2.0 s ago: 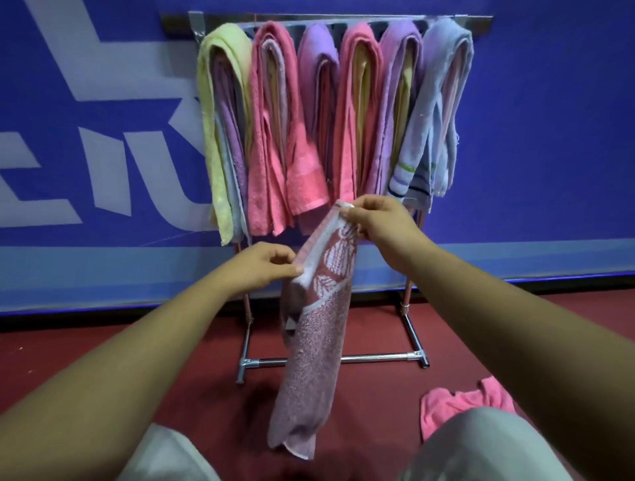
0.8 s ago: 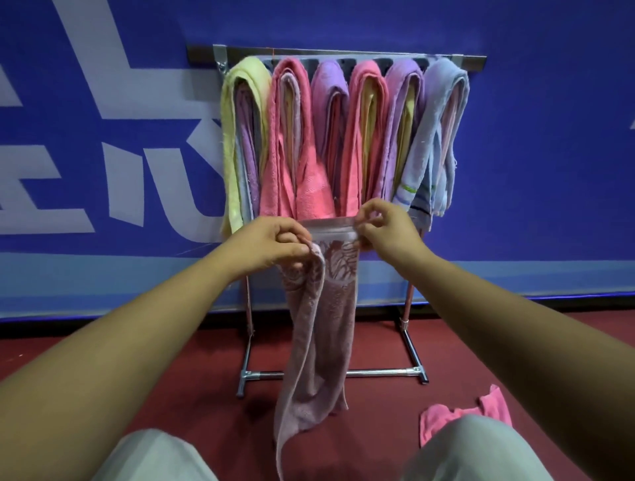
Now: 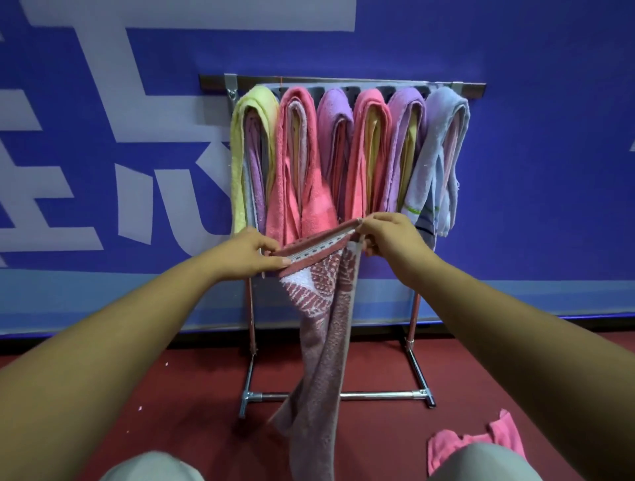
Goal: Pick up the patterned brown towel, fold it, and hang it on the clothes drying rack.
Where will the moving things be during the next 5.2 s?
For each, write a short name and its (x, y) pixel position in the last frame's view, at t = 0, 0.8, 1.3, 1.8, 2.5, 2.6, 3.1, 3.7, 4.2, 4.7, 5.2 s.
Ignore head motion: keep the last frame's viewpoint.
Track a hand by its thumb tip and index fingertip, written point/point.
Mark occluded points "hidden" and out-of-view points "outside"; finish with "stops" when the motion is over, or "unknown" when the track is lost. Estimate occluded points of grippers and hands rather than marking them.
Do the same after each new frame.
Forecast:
patterned brown towel: (322, 347) (313, 311) (329, 313) (337, 329) (318, 330) (325, 331) (324, 330) (334, 326) (320, 317) (318, 335) (342, 323)
left hand: (290, 263)/(278, 271) (285, 190)/(284, 178) (292, 210)/(295, 203) (330, 225)/(339, 222) (317, 201)/(306, 208) (312, 200)/(306, 211) (315, 205)/(316, 206) (313, 208)/(314, 198) (322, 238)/(328, 239) (332, 254)/(334, 250) (340, 339)/(331, 314)
right hand: (361, 231)/(356, 237) (363, 197)/(366, 202) (369, 194)/(372, 193) (356, 200)/(354, 200) (342, 203)/(345, 206) (347, 205)/(354, 208) (344, 210)/(349, 211) (340, 215)/(347, 198) (344, 188)/(344, 190) (343, 234)/(341, 219) (348, 211)/(353, 192)

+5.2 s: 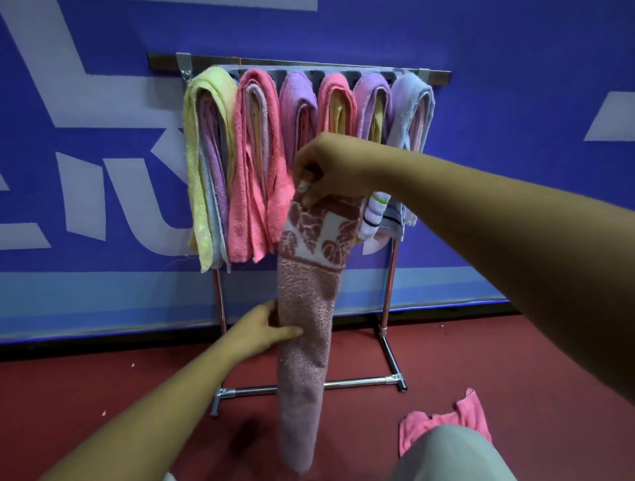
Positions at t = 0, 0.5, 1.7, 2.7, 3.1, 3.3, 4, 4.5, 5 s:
patterned brown towel: (306, 322) (310, 320) (309, 276) (328, 245) (316, 229) (318, 208) (304, 74) (300, 97) (298, 109)
left hand: (306, 337)/(298, 311) (306, 313)/(304, 304) (273, 285)/(272, 288) (284, 224)/(286, 223) (284, 203)/(293, 203) (279, 175)/(282, 190) (290, 24)/(304, 29) (279, 58)/(280, 50) (280, 85)/(285, 82)
right hand: (308, 205)/(312, 185) (297, 195)/(288, 183) (324, 235)/(337, 237) (334, 206)/(340, 216) (327, 169)/(325, 177) (320, 164)/(321, 171) (315, 34)/(313, 43) (311, 54)/(314, 52) (312, 98)/(314, 97)

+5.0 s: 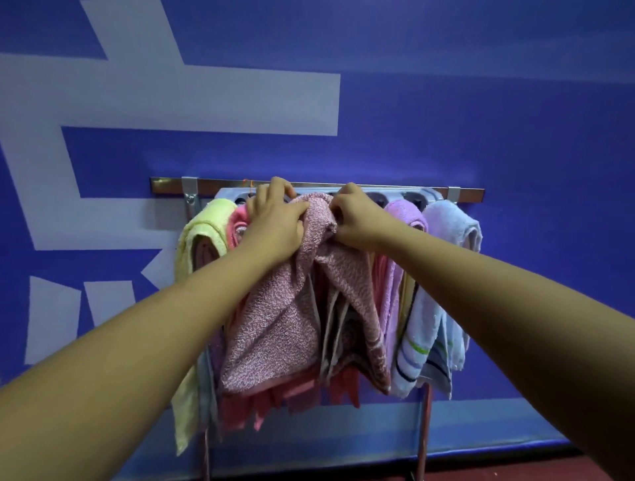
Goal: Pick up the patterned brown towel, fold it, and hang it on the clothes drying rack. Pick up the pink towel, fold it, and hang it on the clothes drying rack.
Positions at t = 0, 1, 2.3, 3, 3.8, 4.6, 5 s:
patterned brown towel: (314, 226) (316, 241) (312, 254) (309, 263) (301, 336) stops
left hand: (296, 216)/(301, 210) (320, 273)/(302, 226) (305, 293)/(304, 273) (292, 385)/(284, 386) outside outside outside
right hand: (334, 230)/(337, 229) (343, 263)/(334, 236) (340, 293)/(341, 285) (343, 403)/(340, 380) outside outside outside

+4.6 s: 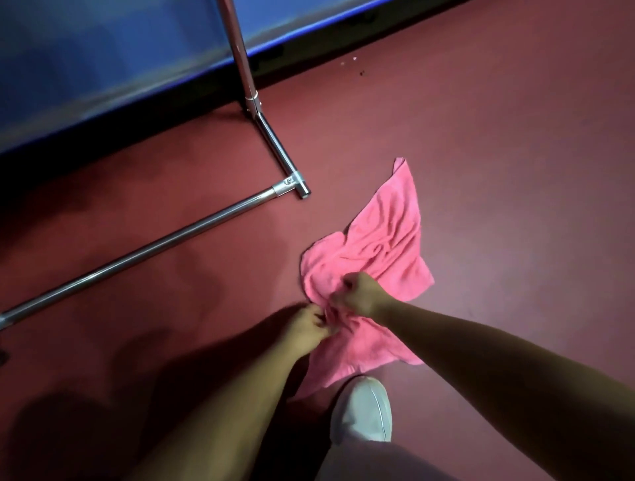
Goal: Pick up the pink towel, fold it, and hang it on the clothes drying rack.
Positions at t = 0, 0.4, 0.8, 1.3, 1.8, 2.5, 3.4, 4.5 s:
pink towel: (365, 273) (327, 346) hidden hidden hidden hidden hidden hidden
left hand: (337, 331)/(326, 326) (276, 272)/(282, 278) (137, 272)/(101, 225) unknown
right hand: (335, 297)/(345, 299) (293, 277)/(316, 266) (173, 317)/(228, 270) unknown

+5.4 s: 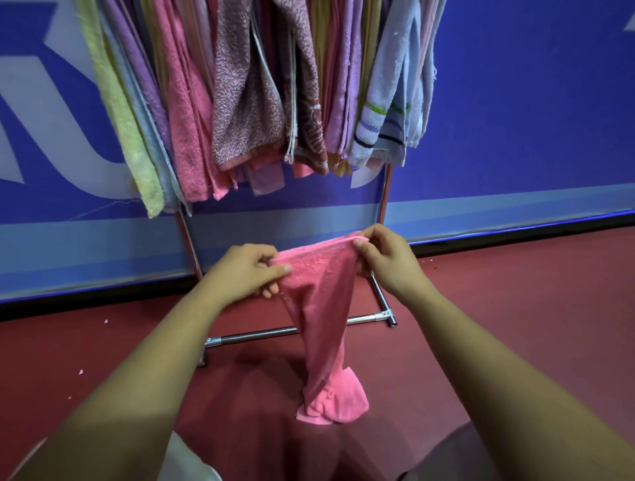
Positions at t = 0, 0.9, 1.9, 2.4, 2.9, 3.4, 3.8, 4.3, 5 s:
pink towel: (322, 327) (343, 226) (377, 220) (319, 222) (337, 241) (330, 243) (321, 236) (329, 228) (344, 208)
left hand: (289, 268)/(277, 277) outside outside outside outside/(287, 22) (333, 11)/(321, 9) outside/(292, 3) outside (312, 247)/(317, 234)
right hand: (357, 241)/(358, 249) outside outside outside outside outside (373, 5)/(390, 14) outside outside

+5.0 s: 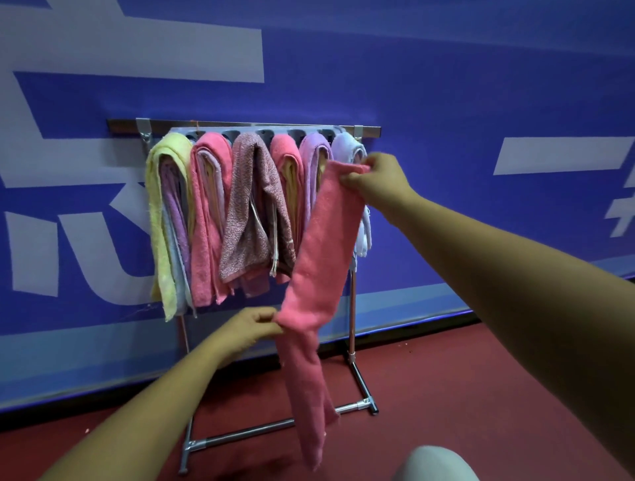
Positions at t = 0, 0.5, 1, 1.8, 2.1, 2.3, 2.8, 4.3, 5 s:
pink towel: (306, 312) (291, 241) (321, 245) (328, 195) (326, 150) (325, 132) (315, 143) (314, 157) (314, 166)
left hand: (288, 338)/(291, 329) (288, 213)/(294, 211) (316, 225)/(331, 221) (314, 176)/(323, 181) (320, 132)/(328, 139) (315, 117)/(319, 123) (299, 124)/(305, 115) (310, 177)/(307, 151) (309, 202)/(305, 180)
right hand: (344, 180)/(355, 179) (358, 288)/(363, 291) (325, 225)/(321, 230) (338, 173)/(338, 176) (336, 135)/(329, 140) (338, 118)/(330, 125) (328, 126)/(335, 119) (330, 181)/(325, 157) (334, 193)/(329, 176)

